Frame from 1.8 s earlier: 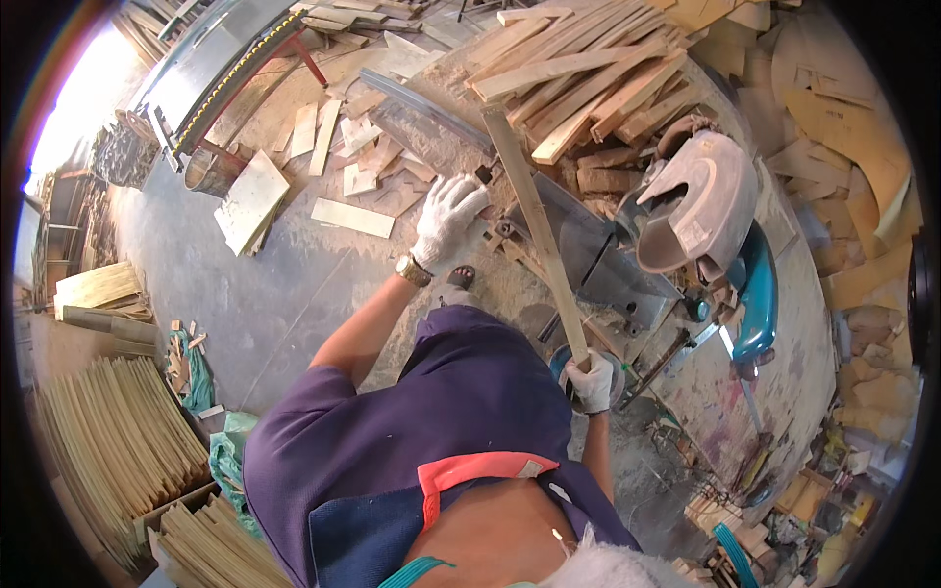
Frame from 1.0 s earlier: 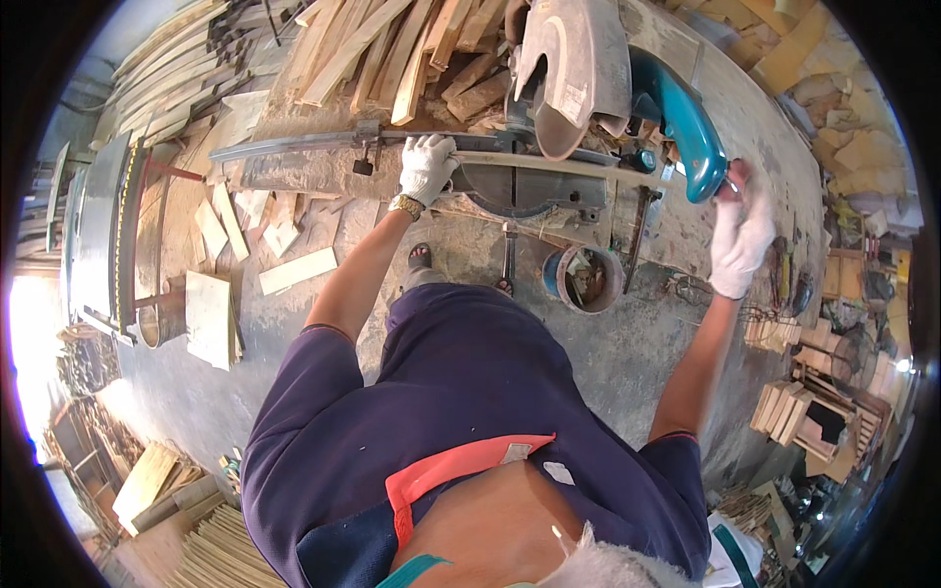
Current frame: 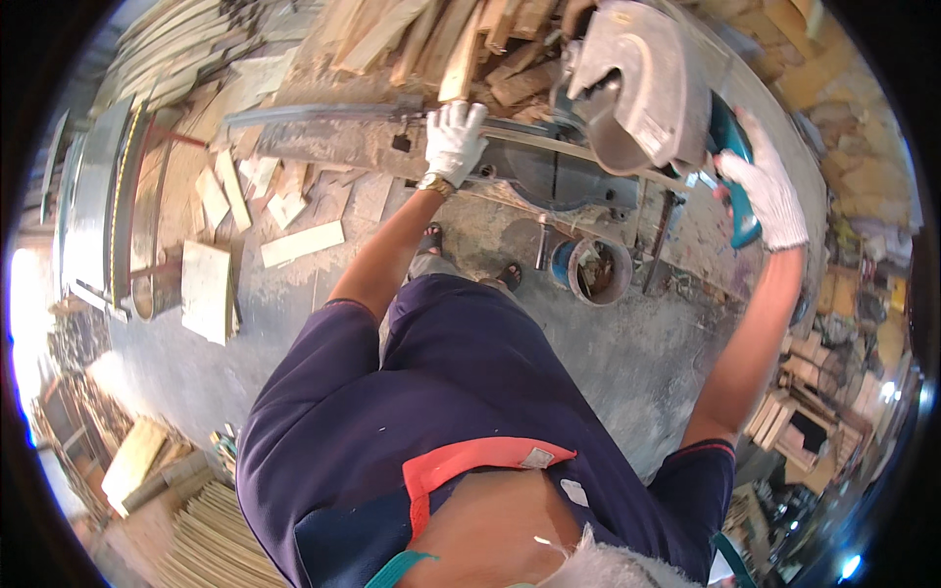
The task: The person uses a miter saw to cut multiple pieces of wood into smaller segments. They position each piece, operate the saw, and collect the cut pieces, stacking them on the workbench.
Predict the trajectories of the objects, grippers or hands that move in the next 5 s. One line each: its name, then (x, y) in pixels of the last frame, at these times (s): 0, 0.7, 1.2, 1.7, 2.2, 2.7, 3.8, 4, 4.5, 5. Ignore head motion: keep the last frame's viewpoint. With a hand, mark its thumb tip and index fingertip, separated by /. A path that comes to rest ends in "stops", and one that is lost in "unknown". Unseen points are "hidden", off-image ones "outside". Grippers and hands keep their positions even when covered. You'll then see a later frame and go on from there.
miter saw with teal handle: (662, 106) (645, 137) (613, 158) (645, 139) (681, 111) (681, 111) (663, 104) (665, 105) (663, 122) (622, 159)
long wooden strip: (547, 144) (541, 142) (533, 141) (539, 141) (636, 185) (642, 188) (515, 136) stops
short cut wood piece: hidden hidden hidden hidden (521, 202) (673, 289) hidden hidden hidden hidden
left hand: (483, 138)/(479, 109) (478, 132)/(477, 110) (470, 137)/(469, 113) (462, 138)/(466, 106) (474, 213)/(471, 206) (547, 180)/(544, 155) (425, 131)/(428, 116) (445, 134)/(444, 110) (467, 129)/(469, 109) (462, 136)/(467, 113)
right hand: (723, 160)/(731, 109) (675, 227)/(690, 193) (605, 256)/(630, 237) (670, 218)/(696, 179) (652, 191)/(634, 192) (722, 303)/(717, 296) (712, 114)/(720, 78) (717, 119)/(726, 82) (714, 168)/(727, 121) (620, 251)/(651, 235)

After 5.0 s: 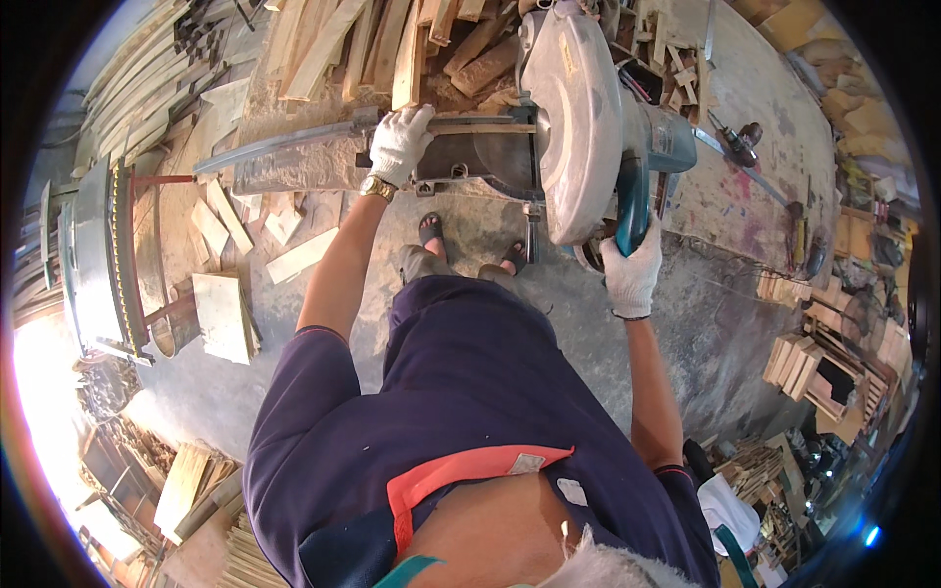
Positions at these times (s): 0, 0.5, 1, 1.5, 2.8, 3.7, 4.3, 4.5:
miter saw with teal handle: (600, 135) (591, 136) (656, 80) (626, 60) stops
long wooden strip: (478, 128) (479, 127) (485, 157) (487, 227) hidden hidden hidden hidden
small wood offcut: hidden hidden (599, 159) (541, 149) hidden hidden hidden hidden
left hand: (429, 134)/(429, 110) (427, 134)/(424, 110) (428, 181)/(418, 152) (420, 246)/(412, 231) (461, 258)/(456, 250) (402, 46)/(393, 44) (398, 36)/(394, 33) (373, 51)/(375, 48)
right hand: (610, 236)/(643, 213) (601, 236)/(629, 211) (724, 114)/(690, 100) (562, 165)/(562, 164) (751, 158)/(758, 160) (616, 261)/(614, 257) (584, 276)/(583, 272) (579, 264)/(577, 261)

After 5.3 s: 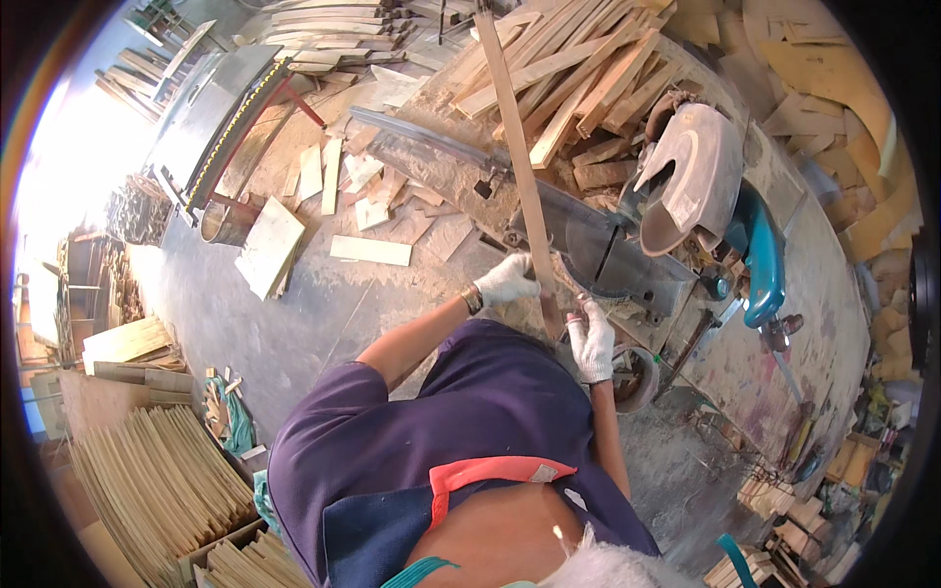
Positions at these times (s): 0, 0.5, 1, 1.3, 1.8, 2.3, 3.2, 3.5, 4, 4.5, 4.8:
long wooden strip: (522, 169) (523, 176) (556, 266) (564, 307) (588, 425) (578, 434) (580, 448) (590, 441) (576, 426) stops
left hand: (542, 290)/(551, 279) (552, 314)/(555, 304) (525, 236)/(524, 226) (536, 243)/(536, 256) (605, 356)/(600, 364) (600, 354)/(599, 360) (601, 348)/(600, 354) (608, 352)/(603, 358) (604, 349)/(597, 355) stops
right hand: (571, 319)/(580, 308) (565, 298)/(570, 295) (595, 363)/(595, 365) (594, 403)/(595, 408) (578, 431)/(564, 442) (579, 418)/(563, 434) (591, 408)/(580, 428) (587, 423)/(573, 440) (574, 413)/(559, 433) (573, 403)/(561, 422) (577, 404)/(566, 424)

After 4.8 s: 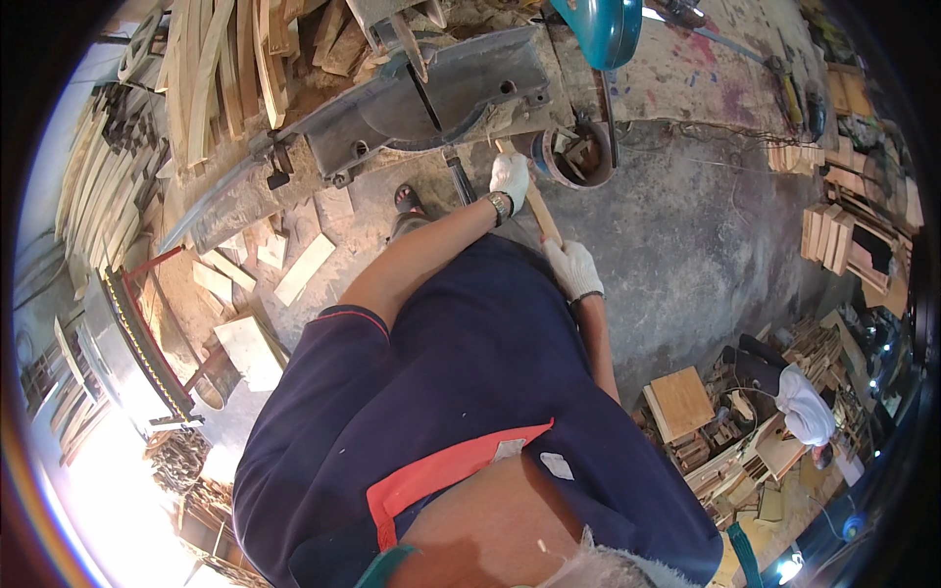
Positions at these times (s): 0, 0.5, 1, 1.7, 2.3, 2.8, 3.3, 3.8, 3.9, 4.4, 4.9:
miter saw with teal handle: (485, 18) (485, 18) (485, 18) outside outside (464, 31) (472, 55) (462, 48) (450, 37) outside outside
long wooden strip: (560, 253) (572, 264) (594, 210) (422, 78) (419, 77) (403, 83) (391, 88) (390, 87) (390, 89) (504, 60) (515, 59)
short cut wood piece: hidden hidden hidden hidden hidden hidden hidden hidden hidden (444, 157) (647, 109)
left hand: (521, 155)/(523, 164) (527, 174)/(525, 185) (473, 186)/(476, 167) (338, 122)/(329, 118) (336, 119)/(309, 103) (334, 119)/(312, 105) (332, 125)/(311, 113) (327, 125)/(306, 113) (328, 125)/(304, 111) (402, 190)/(393, 185) (437, 97)/(421, 75)
right hand: (544, 237)/(556, 256) (554, 244)/(566, 254) (557, 205)/(577, 197) outside outside (540, 97)/(560, 39) (532, 149)/(559, 103) (513, 149)/(540, 104) (525, 120)/(546, 65) (514, 75)/(513, 76) (716, 118)/(706, 115)

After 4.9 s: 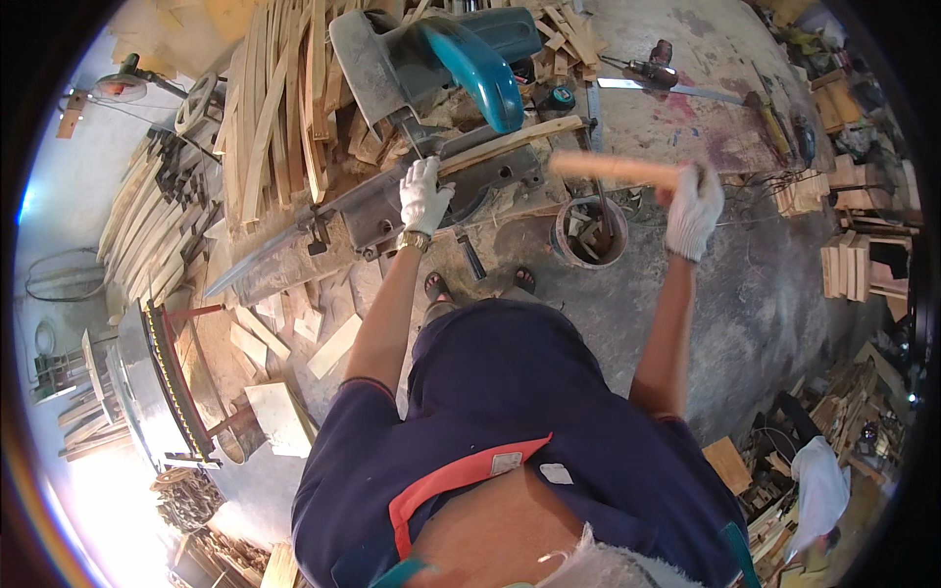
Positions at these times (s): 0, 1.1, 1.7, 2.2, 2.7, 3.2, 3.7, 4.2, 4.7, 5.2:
miter saw with teal handle: (426, 71) (422, 74) (434, 107) (471, 137) (450, 123) (422, 73) stops
long wooden strip: (503, 144) (376, 191) (379, 189) (371, 189) (376, 190) (388, 260) (434, 263) (543, 268) (645, 62) hidden
small wood offcut: hidden hidden hidden hidden hidden (454, 166) (492, 210) hidden hidden hidden
left hand: (451, 184)/(436, 165) (362, 212)/(338, 193) (371, 201)/(354, 183) (370, 203)/(353, 189) (367, 204)/(347, 187) (383, 295)/(374, 290) (407, 301)/(399, 297) (483, 279)/(479, 266) (432, 276)/(420, 263) (340, 258)/(335, 255)
right hand: (680, 162)/(674, 162) (469, 43)/(463, 1) (515, 148)/(519, 88) (519, 222)/(538, 193) (513, 179)/(529, 129) (482, 124)/(491, 120) (507, 229)/(510, 234) (580, 261)/(573, 255) (687, 90)/(695, 81) (594, 161)/(603, 156)

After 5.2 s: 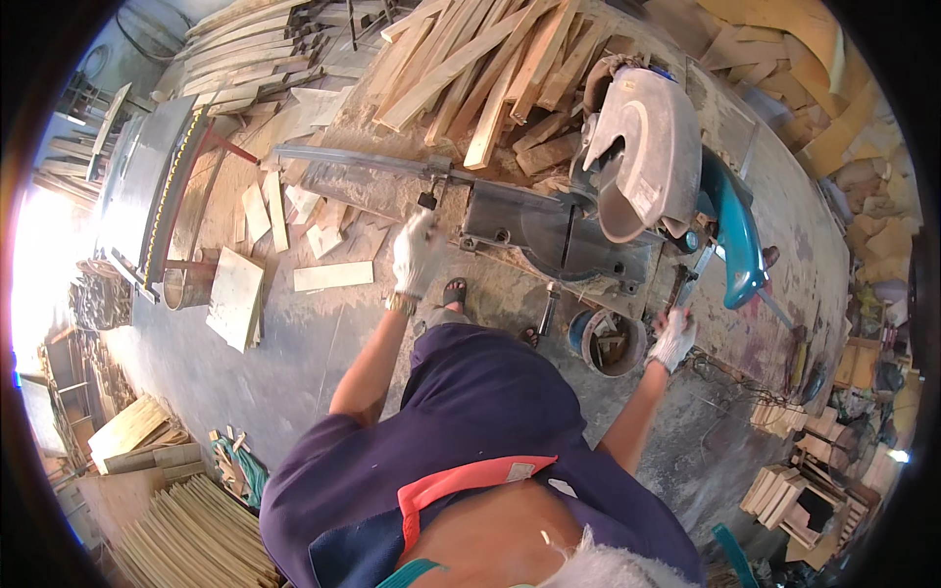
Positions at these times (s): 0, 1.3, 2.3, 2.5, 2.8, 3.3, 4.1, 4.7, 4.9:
miter saw with teal handle: (665, 165) (665, 165) (665, 165) (665, 165) (665, 165) (665, 165) (665, 165) (644, 217) (625, 229)
long wooden strip: (473, 73) (448, 154) (590, 320) (569, 315) (607, 329) (625, 324) (585, 227) (561, 214) (557, 212)
left hand: (442, 227)/(439, 220) (454, 189)/(461, 180) (491, 301)/(502, 282) (504, 314)/(514, 293) (499, 307)/(505, 293) (490, 278)/(482, 267) (492, 200)/(479, 174) stops
right hand: (679, 307)/(685, 307) (535, 320)/(533, 308) (543, 291)/(522, 291) (545, 293)/(527, 293) (537, 296)/(513, 296) (518, 294)/(500, 296) (760, 250)/(762, 222) (655, 297)/(682, 265) (621, 317)/(652, 293)

